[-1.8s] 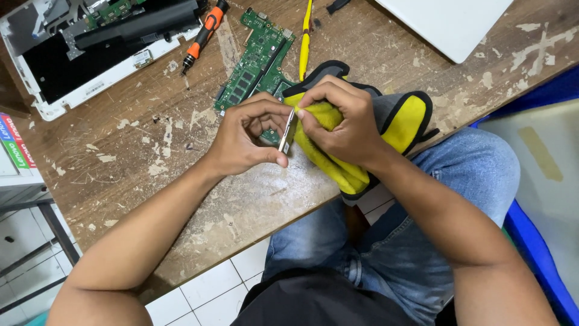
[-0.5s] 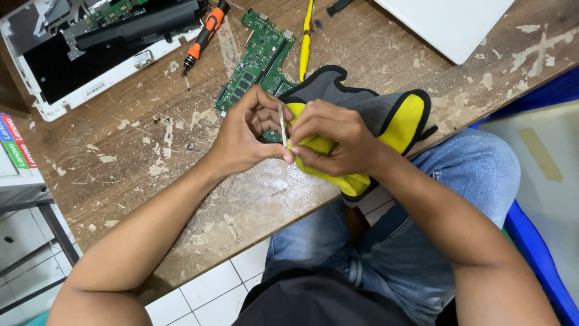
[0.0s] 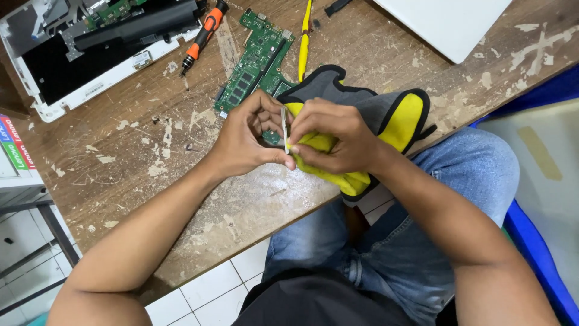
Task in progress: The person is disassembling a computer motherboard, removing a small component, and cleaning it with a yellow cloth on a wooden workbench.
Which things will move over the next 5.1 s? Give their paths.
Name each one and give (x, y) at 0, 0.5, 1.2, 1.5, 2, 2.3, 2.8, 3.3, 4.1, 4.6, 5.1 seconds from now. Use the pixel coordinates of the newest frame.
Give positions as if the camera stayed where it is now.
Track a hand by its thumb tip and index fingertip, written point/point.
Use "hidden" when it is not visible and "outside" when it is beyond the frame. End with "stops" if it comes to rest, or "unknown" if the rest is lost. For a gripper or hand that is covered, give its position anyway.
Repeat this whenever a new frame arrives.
small metal and black plate component: (285, 130) (285, 132) (282, 131) (280, 126) (284, 132) (282, 126) (287, 132) (289, 133) (281, 108) (279, 107) (284, 115)
left hand: (296, 167)/(281, 116) (292, 169)/(279, 117) (294, 169)/(275, 112) (292, 159)/(274, 108) (294, 170)/(279, 111) (292, 161)/(277, 108) (293, 169)/(281, 113) (294, 170)/(290, 113) (289, 136)/(271, 79) (289, 132)/(273, 80) (293, 141)/(279, 87)
right hand: (287, 145)/(286, 145) (288, 130)/(284, 130) (286, 135)/(283, 134) (286, 146)/(285, 146) (286, 135)/(285, 133) (284, 142)/(284, 140) (289, 126)/(288, 122) (295, 111)/(294, 107) (298, 107)/(302, 103) (298, 109)/(299, 104) (294, 112)/(297, 110)

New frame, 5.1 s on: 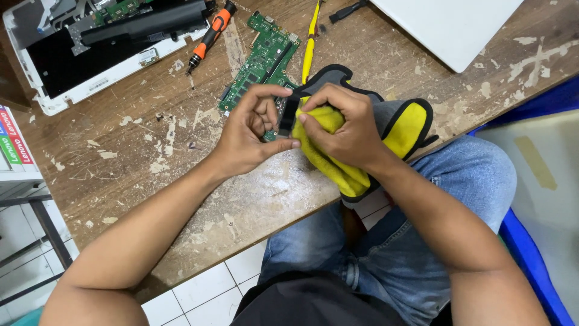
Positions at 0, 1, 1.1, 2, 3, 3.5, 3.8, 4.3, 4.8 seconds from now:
left hand: (296, 142)/(284, 89) (304, 145)/(278, 86) (304, 146)/(277, 86) (283, 126)/(286, 91) (286, 128)/(289, 95) (294, 130)/(296, 94) (293, 132)/(296, 97) (292, 132)/(297, 98) (289, 127)/(291, 92)
right hand: (300, 113)/(302, 111) (301, 120)/(304, 116) (296, 125)/(300, 122) (298, 115)/(304, 114) (302, 111)/(308, 110) (299, 114)/(301, 114) (294, 119)/(298, 118) (299, 111)/(300, 111) (311, 96)/(313, 99)

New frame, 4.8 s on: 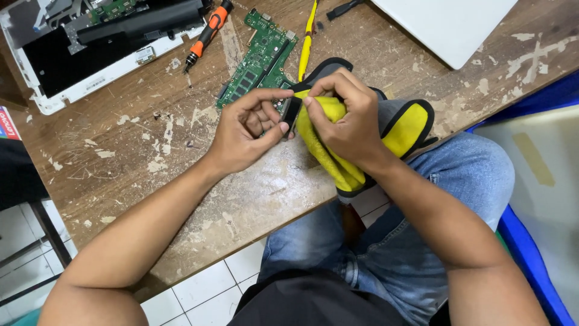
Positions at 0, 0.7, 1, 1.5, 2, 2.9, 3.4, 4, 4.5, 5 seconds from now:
small metal and black plate component: (290, 115) (283, 112) (284, 119) (284, 118) (283, 121) (283, 121) (284, 125) (288, 135) (288, 136) (280, 122)
left hand: (286, 125)/(289, 90) (282, 118)/(277, 87) (276, 113)/(271, 96) (276, 111)/(271, 97) (276, 113)/(271, 100) (277, 112)/(272, 97) (276, 114)/(271, 100) (286, 124)/(278, 107) (284, 126)/(269, 118) (274, 113)/(263, 102)
right hand: (308, 94)/(310, 97) (300, 105)/(305, 104) (298, 105)/(303, 104) (295, 119)/(297, 117) (293, 126)/(292, 123) (291, 123)/(292, 121) (297, 114)/(298, 113) (295, 111)/(295, 110) (294, 116)/(294, 115) (297, 108)/(301, 107)

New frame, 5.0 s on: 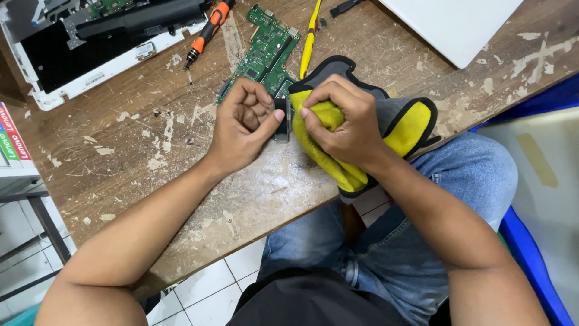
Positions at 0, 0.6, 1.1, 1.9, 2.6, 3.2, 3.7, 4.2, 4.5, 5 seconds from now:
small metal and black plate component: (282, 120) (282, 115) (285, 117) (276, 109) (270, 110) (285, 131) (285, 123) (287, 127) (284, 123) (290, 130)
left hand: (276, 110)/(265, 99) (279, 111)/(262, 95) (283, 116)/(267, 97) (272, 106)/(255, 84) (262, 96)/(256, 81) (290, 117)/(284, 90) (282, 113)/(282, 92) (288, 116)/(290, 99) (283, 113)/(283, 93) (291, 120)/(291, 101)
right hand: (300, 106)/(304, 105) (294, 126)/(294, 124) (295, 120)/(293, 118) (293, 125)/(295, 124) (288, 126)/(296, 122) (294, 109)/(301, 108) (298, 117)/(300, 117) (296, 116)/(293, 115) (294, 122)/(294, 120) (298, 111)/(298, 112)

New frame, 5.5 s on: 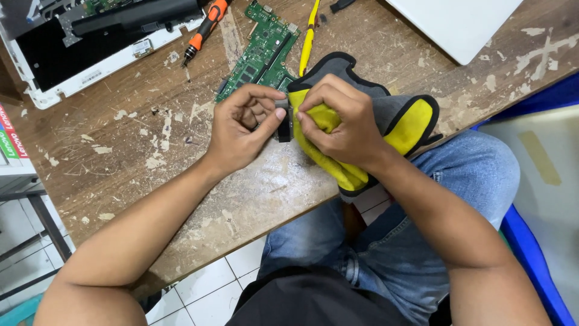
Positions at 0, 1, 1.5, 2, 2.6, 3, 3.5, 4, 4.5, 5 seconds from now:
small metal and black plate component: (284, 122) (280, 114) (282, 117) (284, 121) (280, 118) (283, 120) (279, 118) (273, 109) (281, 115) (285, 123)
left hand: (279, 109)/(281, 91) (272, 103)/(266, 84) (276, 108)/(270, 90) (279, 116)/(273, 99) (271, 110)/(262, 96) (280, 114)/(272, 101) (271, 110)/(263, 97) (262, 102)/(252, 88) (273, 106)/(266, 91) (288, 115)/(286, 95)
right hand: (296, 110)/(298, 110) (292, 128)/(291, 128) (293, 129)/(295, 128) (293, 129)/(299, 127) (293, 125)/(301, 125) (294, 126)/(301, 126) (293, 124)/(300, 125) (292, 124)/(300, 125) (292, 121)/(295, 121) (293, 123)/(294, 122)

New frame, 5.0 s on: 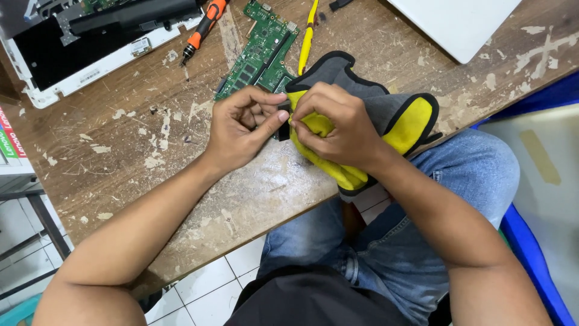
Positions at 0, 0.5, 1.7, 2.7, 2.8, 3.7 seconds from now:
small metal and black plate component: (284, 122) (279, 115) (284, 127) (282, 128) (283, 129) (274, 115)
left hand: (288, 114)/(285, 94) (274, 103)/(270, 84) (288, 117)/(288, 97) (285, 115)/(288, 96) (287, 116)/(290, 98) (283, 118)/(284, 76)
right hand: (292, 122)/(293, 121) (292, 122)/(292, 122) (292, 121)/(292, 119) (295, 115)/(294, 116) (293, 119)/(292, 118) (296, 111)/(297, 110)

